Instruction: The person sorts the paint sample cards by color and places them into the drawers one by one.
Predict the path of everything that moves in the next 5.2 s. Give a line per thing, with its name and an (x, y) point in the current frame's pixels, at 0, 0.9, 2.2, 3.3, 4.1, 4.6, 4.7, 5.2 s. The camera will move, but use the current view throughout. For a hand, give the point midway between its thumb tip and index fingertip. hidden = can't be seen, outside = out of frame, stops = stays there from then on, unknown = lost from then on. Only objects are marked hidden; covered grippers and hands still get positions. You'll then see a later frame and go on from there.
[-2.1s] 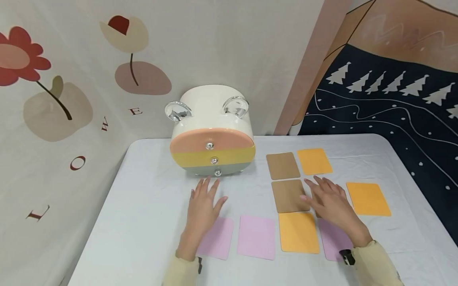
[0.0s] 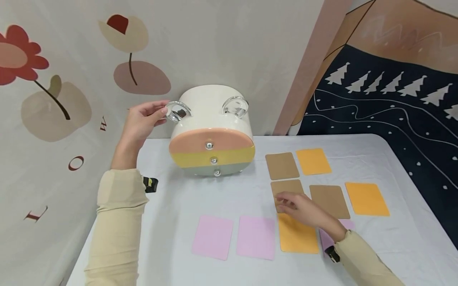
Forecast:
peach drawer with silver knob: (210, 141) (210, 141) (210, 141) (210, 160) (210, 166) stops
right hand: (271, 204) (216, 160) (205, 153) (210, 191) (219, 207) (272, 180) (282, 171) (297, 173)

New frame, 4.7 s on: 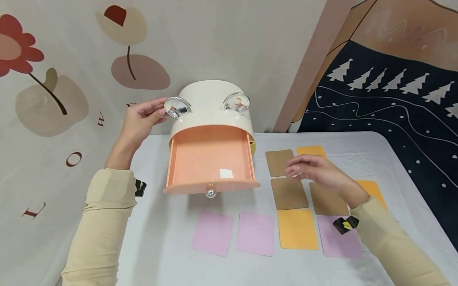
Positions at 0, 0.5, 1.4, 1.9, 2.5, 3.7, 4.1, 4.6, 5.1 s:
brown paint sample card: (289, 193) (289, 193) (289, 193) (289, 196) (299, 168) (231, 155) (226, 163) stops
right hand: (283, 168) (297, 170) (291, 184) (295, 182) (310, 153) (240, 134) (243, 137) (275, 136) (320, 170)

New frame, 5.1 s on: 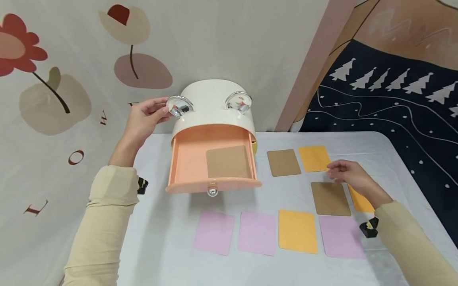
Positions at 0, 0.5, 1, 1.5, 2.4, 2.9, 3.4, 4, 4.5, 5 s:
brown paint sample card: (331, 199) (331, 199) (331, 199) (330, 201) (327, 171) (297, 143) (254, 145) (233, 156) (230, 160) (229, 162)
right hand: (322, 169) (337, 188) (335, 191) (338, 191) (340, 154) (310, 123) (266, 120) (243, 136) (245, 143) (271, 132)

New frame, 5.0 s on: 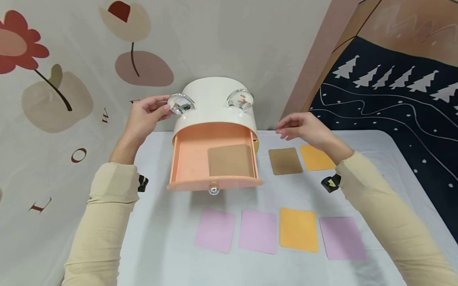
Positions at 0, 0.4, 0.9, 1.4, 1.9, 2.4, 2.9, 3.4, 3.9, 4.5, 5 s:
brown paint sample card: (286, 161) (286, 161) (286, 161) (285, 162) (284, 168) (296, 151) (262, 141) (231, 158) (224, 160) stops
right hand: (273, 130) (288, 144) (290, 153) (287, 155) (292, 157) (306, 133) (272, 118) (242, 135) (254, 139) (231, 204) (219, 205)

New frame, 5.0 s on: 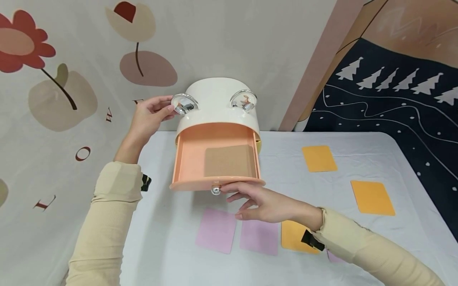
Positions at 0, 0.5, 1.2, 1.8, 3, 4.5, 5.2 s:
peach drawer with silver knob: (216, 160) (216, 157) (217, 139) (217, 135) stops
yellow drawer with silver knob: hidden hidden (217, 154) (217, 154) (218, 158) (218, 172) (217, 172)
right hand: (221, 205) (221, 195) (221, 152) (226, 160) (219, 171) (222, 210) (271, 200)

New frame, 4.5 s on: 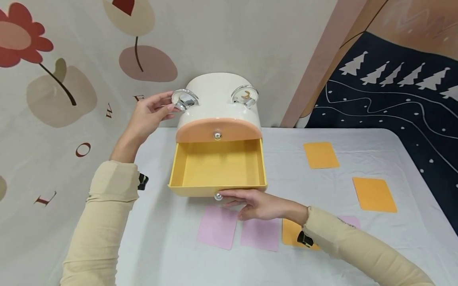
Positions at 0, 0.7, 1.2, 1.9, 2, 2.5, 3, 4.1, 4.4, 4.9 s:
orange paint sample card: (299, 234) (299, 234) (299, 234) (301, 227) (302, 228) (302, 226) (306, 199) (238, 164) (232, 171) (232, 171)
right hand: (222, 207) (272, 197) (306, 195) (309, 217) (309, 218) (312, 211) (319, 181) (250, 140) (250, 141) (294, 135)

